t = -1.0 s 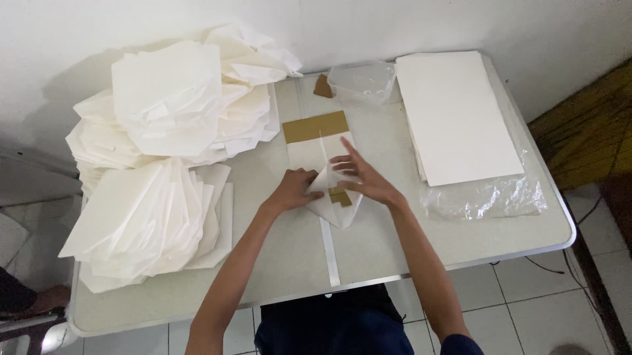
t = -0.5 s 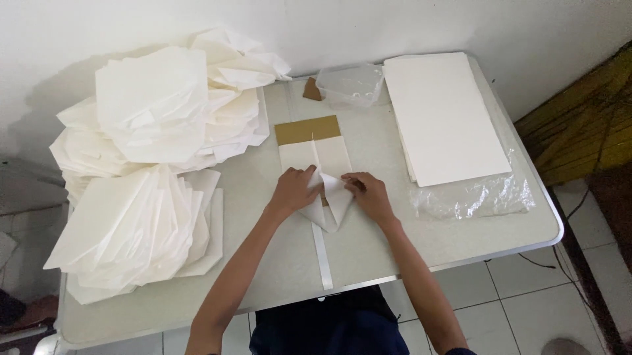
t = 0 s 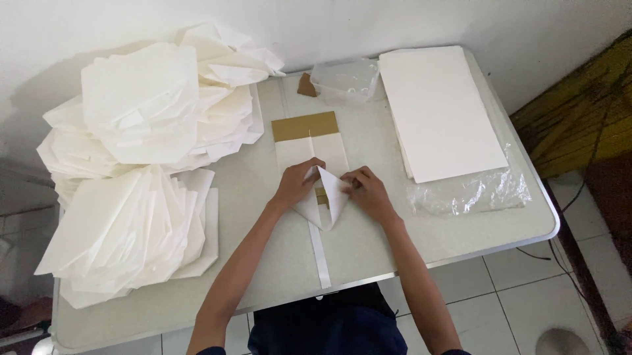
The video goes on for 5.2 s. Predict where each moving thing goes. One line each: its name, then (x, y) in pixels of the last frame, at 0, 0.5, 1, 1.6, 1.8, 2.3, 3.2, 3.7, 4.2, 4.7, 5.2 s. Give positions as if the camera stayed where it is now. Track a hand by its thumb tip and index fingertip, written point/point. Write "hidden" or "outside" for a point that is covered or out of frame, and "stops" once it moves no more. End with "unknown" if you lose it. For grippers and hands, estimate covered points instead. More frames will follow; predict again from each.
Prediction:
left hand: (321, 172)/(325, 167) (322, 177)/(325, 162) (309, 183)/(320, 164) (313, 173)/(306, 145) (301, 174)/(302, 150) (307, 174)/(308, 170) (323, 198)/(314, 170) (315, 188)/(316, 173) (319, 164)/(314, 153) (322, 159)/(318, 156) (317, 175)/(318, 174)
right hand: (343, 189)/(343, 178) (341, 186)/(340, 183) (339, 184)/(340, 185) (339, 183)/(330, 173) (338, 183)/(328, 171) (331, 185)/(316, 172) (323, 188)/(314, 167) (320, 188)/(320, 166) (315, 194)/(313, 182) (308, 197)/(309, 181) (310, 197)/(313, 186)

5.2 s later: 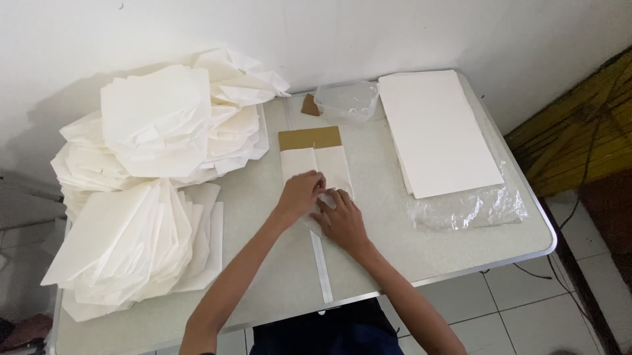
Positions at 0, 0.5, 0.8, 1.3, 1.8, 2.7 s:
left hand: (320, 191)/(321, 190) (321, 207)/(323, 207) (330, 233)/(324, 219) (325, 232)/(325, 227) (328, 235)/(322, 232) (312, 231)/(311, 220)
right hand: (313, 212)/(316, 202) (332, 205)/(330, 196) (334, 209)/(328, 203) (333, 209)/(332, 209) (330, 214)/(332, 206) (334, 218)/(334, 215)

